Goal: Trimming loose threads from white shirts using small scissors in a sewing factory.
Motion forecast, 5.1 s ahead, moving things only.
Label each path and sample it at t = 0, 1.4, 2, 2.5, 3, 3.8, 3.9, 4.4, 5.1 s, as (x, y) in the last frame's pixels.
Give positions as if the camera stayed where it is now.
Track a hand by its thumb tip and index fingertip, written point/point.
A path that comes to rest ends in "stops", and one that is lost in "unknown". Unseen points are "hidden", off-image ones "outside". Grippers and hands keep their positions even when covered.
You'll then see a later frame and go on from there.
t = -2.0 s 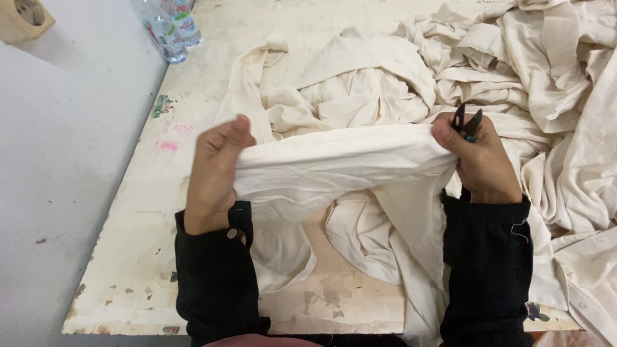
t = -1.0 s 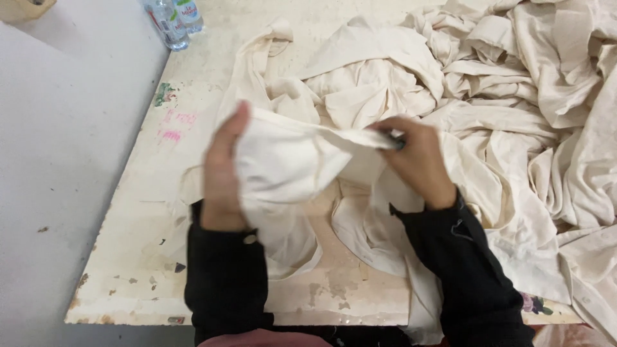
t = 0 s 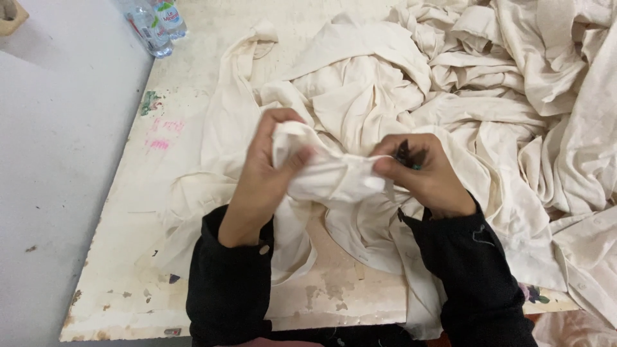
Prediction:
small black and teal thread snips: (410, 157) (437, 135) (483, 112) (403, 145) (426, 149) (439, 156) (433, 164) (469, 149) (400, 161)
white button-up shirt: (294, 188) (309, 188) (305, 182) (308, 187) (315, 187) (324, 186) stops
left hand: (309, 147)/(301, 122) (339, 189)/(323, 212) (256, 128)/(242, 105) (296, 126)/(303, 133) (358, 160)/(352, 163) (357, 155)/(309, 180) (362, 157)/(315, 183) (350, 154)/(306, 177) (346, 154)/(301, 174)
right hand: (369, 160)/(369, 163) (420, 113)/(409, 110) (446, 119)/(463, 123) (376, 146)/(374, 135) (377, 157)/(373, 141) (387, 151)/(392, 135) (373, 160)/(379, 146) (425, 147)/(418, 152) (383, 162)/(387, 149)

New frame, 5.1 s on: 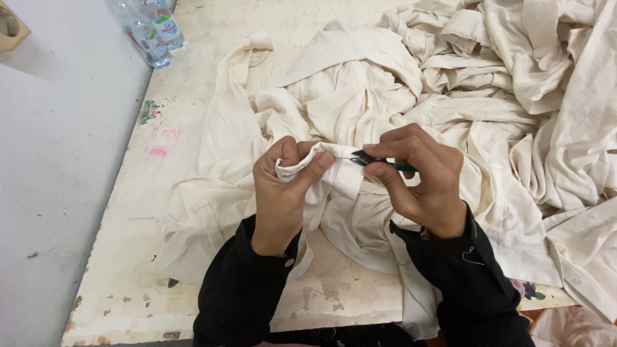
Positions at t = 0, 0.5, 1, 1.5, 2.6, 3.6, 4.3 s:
small black and teal thread snips: (382, 162) (401, 170) (402, 165) (435, 134) (338, 227) (430, 256) (445, 188)
white button-up shirt: (308, 188) (310, 188) (310, 191) (299, 199) (294, 287) (348, 300) (355, 247)
left hand: (331, 156)/(288, 176) (361, 182)/(346, 147) (321, 173)/(329, 196) (297, 169)/(268, 143) (257, 265)/(255, 263) (310, 283)/(279, 251) (305, 192)/(284, 183)
right hand: (366, 163)/(370, 150) (359, 161)/(364, 159) (382, 171)/(397, 148) (404, 123)/(414, 113) (329, 238)/(328, 207) (414, 242)/(409, 238) (425, 181)/(435, 177)

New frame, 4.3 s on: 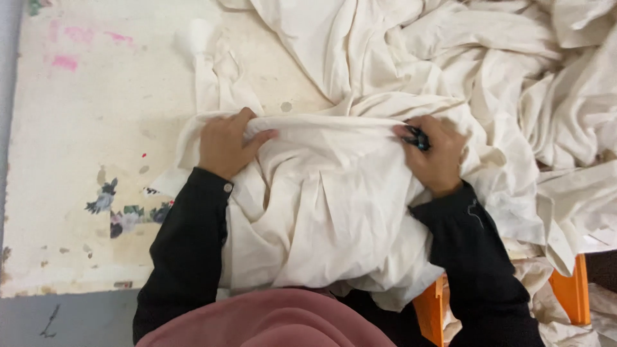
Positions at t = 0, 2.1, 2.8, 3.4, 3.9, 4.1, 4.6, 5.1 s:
small black and teal thread snips: (416, 138) hidden (346, 204) (456, 172) (309, 136) (364, 120) (559, 104) (471, 93)
white button-up shirt: (323, 193) (536, 316) (535, 273) stops
white button-up shirt with label: (323, 39) (326, 18) (268, 147) (233, 197) (249, 189) (269, 193) outside (297, 59)
left hand: (276, 136)/(254, 125) (350, 107)/(365, 104) (222, 194)/(167, 166) (29, 219)/(29, 212) (222, 201)/(174, 161) (233, 192)/(221, 160) (193, 70)/(177, 46) (385, 198)/(323, 61)
right hand: (398, 130)/(409, 126) outside (313, 220)/(317, 173) (444, 174)/(442, 150) (302, 143)/(306, 130) (334, 124)/(349, 108) (502, 89)/(515, 82) (392, 84)/(396, 28)

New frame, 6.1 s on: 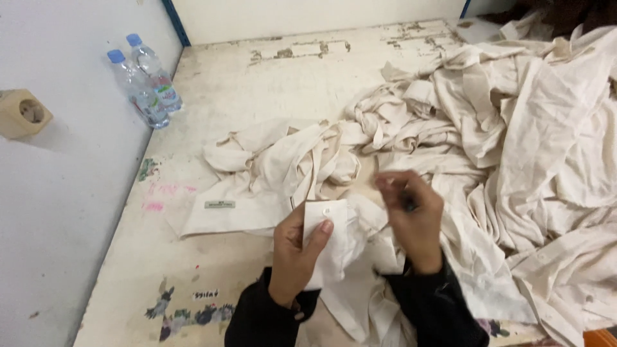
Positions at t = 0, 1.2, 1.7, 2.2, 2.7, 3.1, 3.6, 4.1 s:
small black and teal thread snips: (408, 200) (373, 242) (375, 241) (398, 241) (378, 234) (398, 220) (390, 230) (421, 251)
white button-up shirt with label: (294, 188) (296, 198) (299, 199) (302, 198) (294, 196) (293, 199) (292, 199) (301, 199)
left hand: (330, 222)/(336, 208) (333, 243)/(334, 241) (336, 245)/(338, 242) (339, 244)/(342, 243) (351, 242)/(334, 268) (351, 246)/(349, 256) (350, 252)/(353, 255) (346, 253)/(347, 253)
right hand: (379, 182)/(379, 179) (358, 244)/(361, 226) (358, 241)/(363, 225) (364, 253)/(378, 209) (363, 200)/(371, 172) (362, 234)/(358, 174) (351, 228)/(355, 229) (391, 229)/(385, 243)

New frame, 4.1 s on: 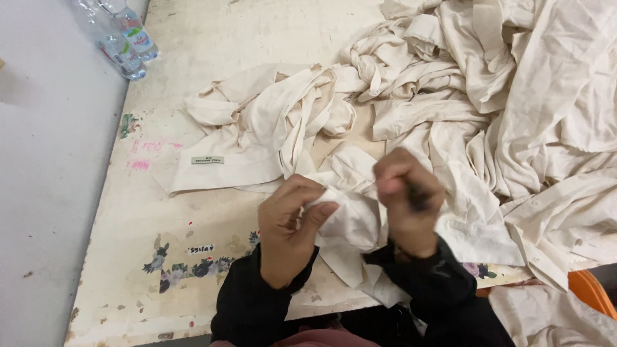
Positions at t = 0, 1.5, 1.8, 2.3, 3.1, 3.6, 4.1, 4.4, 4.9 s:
small black and teal thread snips: (415, 196) (360, 210) (359, 210) (383, 208) (341, 210) (378, 225) (394, 272) (430, 233) (431, 260)
white button-up shirt with label: (284, 145) (283, 147) (283, 148) (289, 148) (274, 149) (269, 147) (276, 187) (289, 191) (290, 197)
left hand: (335, 201)/(336, 201) (322, 202)/(331, 223) (323, 202)/(332, 222) (361, 231)/(353, 218) (318, 214)/(319, 224) (298, 194)/(303, 190) (330, 280)/(317, 253) (333, 310)/(338, 291) (358, 296)/(331, 251)
right hand: (383, 174)/(377, 190) (345, 224)/(344, 192) (344, 215)/(343, 198) (349, 196)/(351, 209) (338, 214)/(344, 202) (354, 205)/(349, 203) (362, 257)/(375, 250) (409, 242)/(396, 232) (408, 251)/(384, 252)

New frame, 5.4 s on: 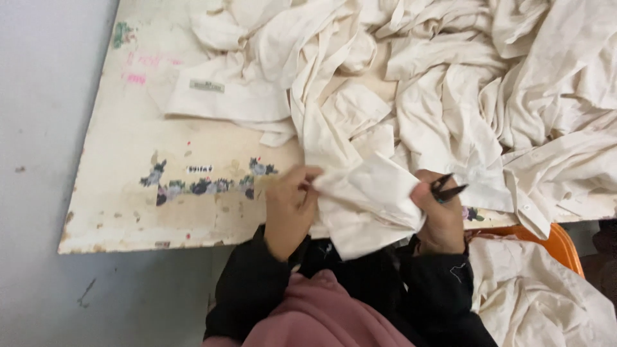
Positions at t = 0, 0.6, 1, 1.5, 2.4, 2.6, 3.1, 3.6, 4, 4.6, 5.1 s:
small black and teal thread snips: (445, 190) (444, 200) (408, 211) (382, 175) (404, 183) (355, 205) (344, 231) (390, 224) (395, 277) (407, 263) (381, 231)
left hand: (316, 182)/(325, 172) (351, 220)/(368, 214) (363, 207)/(359, 187) (341, 194)/(344, 187) (289, 178)/(248, 147) (331, 195)/(338, 178) (304, 176)/(298, 175) (297, 203)/(313, 195) (336, 217)/(332, 214) (327, 199)/(334, 194) (350, 192)/(351, 204)
right hand: (417, 182)/(416, 198) (427, 187)/(398, 170) (369, 197)/(366, 193) (367, 184)/(356, 179) (402, 183)/(376, 165) (363, 213)/(343, 196) (349, 220)/(331, 212) (366, 223)/(359, 222) (374, 235)/(377, 239) (385, 254)/(364, 244) (358, 201)/(352, 200)

